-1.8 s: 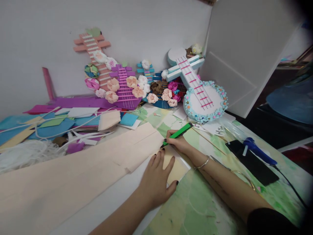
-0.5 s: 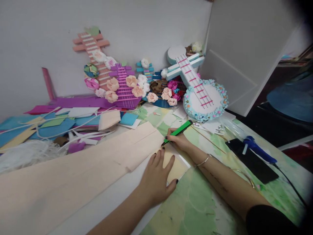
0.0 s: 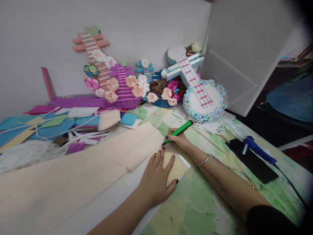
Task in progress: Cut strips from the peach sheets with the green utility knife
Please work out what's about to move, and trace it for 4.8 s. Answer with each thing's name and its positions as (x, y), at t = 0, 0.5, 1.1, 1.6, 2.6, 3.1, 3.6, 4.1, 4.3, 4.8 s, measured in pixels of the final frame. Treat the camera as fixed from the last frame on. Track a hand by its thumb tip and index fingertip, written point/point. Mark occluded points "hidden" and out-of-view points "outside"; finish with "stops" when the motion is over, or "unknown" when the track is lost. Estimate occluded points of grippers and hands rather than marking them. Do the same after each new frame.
green utility knife: (179, 131) (179, 131) (180, 130) (181, 129) (181, 129) (181, 129) (181, 129) (181, 130) (182, 130) (188, 129)
large peach sheet: (81, 179) (81, 179) (81, 179) (81, 179) (81, 179) (81, 179) (81, 179) (81, 189) (81, 191) (77, 192)
small pale yellow sheet: (174, 168) (174, 168) (174, 168) (174, 168) (174, 168) (174, 169) (167, 183) (152, 210) (144, 224) (148, 226)
right hand: (166, 138)/(172, 139) (166, 139)/(172, 140) (168, 137)/(173, 139) (169, 137)/(174, 138) (169, 137)/(174, 137) (169, 136)/(174, 137) (170, 136)/(175, 137) (170, 137)/(174, 138) (170, 135)/(175, 137) (175, 128)/(174, 129)

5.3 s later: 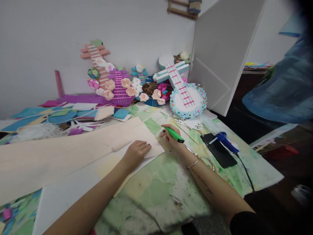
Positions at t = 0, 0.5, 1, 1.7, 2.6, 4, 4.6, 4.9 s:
green utility knife: (174, 134) (169, 137) (167, 140) (168, 147) (171, 152) (170, 150) stops
large peach sheet: (76, 152) (77, 151) (78, 152) (84, 151) (91, 148) (87, 148) stops
left hand: (148, 150)/(152, 149) (142, 146)/(151, 145) (142, 146)/(151, 143) (153, 154)/(157, 152) stops
right hand: (163, 130)/(162, 127) (159, 132)/(160, 132) (155, 138)/(156, 137) (159, 144)/(158, 143) (161, 148)/(158, 146) stops

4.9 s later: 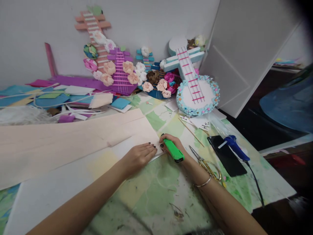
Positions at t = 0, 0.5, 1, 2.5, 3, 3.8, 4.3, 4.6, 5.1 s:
green utility knife: (173, 149) (169, 145) (172, 144) (169, 145) (169, 144) (167, 140) (167, 136) (166, 137) (165, 134)
large peach sheet: (72, 142) (68, 142) stops
left hand: (154, 155)/(159, 153) (155, 152)/(157, 149) (151, 150)/(155, 148) (150, 150)/(154, 147) (150, 150)/(154, 148) (149, 148)/(152, 146) (148, 146)/(152, 146) stops
right hand: (163, 147)/(161, 144) (160, 142)/(161, 141) (160, 142)/(161, 139) (159, 141)/(160, 139) (159, 141)/(160, 139) (157, 137)/(160, 134) (157, 135)/(159, 133) (157, 135)/(158, 133) (155, 133)/(157, 132)

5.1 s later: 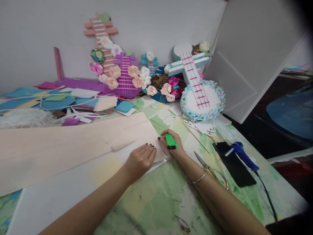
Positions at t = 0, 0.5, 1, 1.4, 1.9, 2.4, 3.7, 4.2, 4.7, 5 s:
green utility knife: (170, 140) (169, 140) (170, 140) (168, 139) (167, 140) (166, 138) (168, 139) (179, 154) (180, 155) (175, 157)
large peach sheet: (73, 146) (72, 145) (70, 146) (72, 146) (74, 144) (74, 145) (75, 146) (81, 145) (85, 144) (83, 145)
left hand: (153, 152)/(157, 151) (152, 152)/(156, 150) (152, 152)/(157, 151) (152, 156)/(157, 144) (153, 158)/(157, 144) (153, 158)/(157, 144) (153, 160)/(156, 145) (158, 164)/(162, 155) (158, 164)/(162, 160) (153, 153)/(156, 152)
right hand: (160, 138)/(162, 137) (160, 139)/(161, 136) (161, 139)/(161, 136) (158, 138)/(160, 134) (159, 138)/(159, 134) (158, 136)/(159, 133) (159, 137)/(161, 135) (167, 152)/(169, 147) stops

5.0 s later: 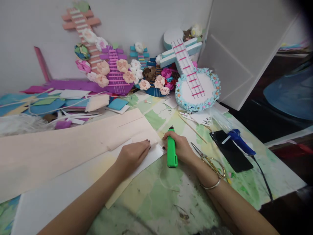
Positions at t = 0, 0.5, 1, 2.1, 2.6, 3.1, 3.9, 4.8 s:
green utility knife: (172, 149) (164, 165) (163, 166) (163, 167) (163, 167) stops
large peach sheet: (72, 147) (60, 156) (64, 152) (60, 154) (59, 157) stops
left hand: (148, 148)/(151, 147) (128, 112)/(130, 113) (130, 115)/(127, 113) (156, 125)/(158, 122) (151, 130)/(152, 126) (148, 130)/(149, 126) (147, 130)/(148, 127) (147, 127)/(148, 124)
right hand: (164, 146)/(164, 141) (156, 157)/(156, 156) (159, 158)/(155, 158) stops

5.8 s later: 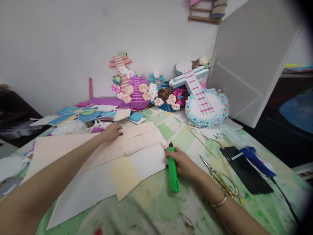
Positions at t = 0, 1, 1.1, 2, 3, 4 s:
green utility knife: (173, 169) (200, 143) (199, 138) (177, 130) stops
large peach sheet: (95, 151) (102, 148) stops
left hand: (124, 132)/(123, 128) (174, 173)/(176, 168) (169, 163)/(171, 163) (165, 157)/(163, 144) stops
right hand: (169, 164)/(166, 161) (189, 135)/(183, 135) (186, 131)/(180, 131) (166, 133)/(168, 134) (165, 135)/(168, 137) (165, 135)/(169, 136)

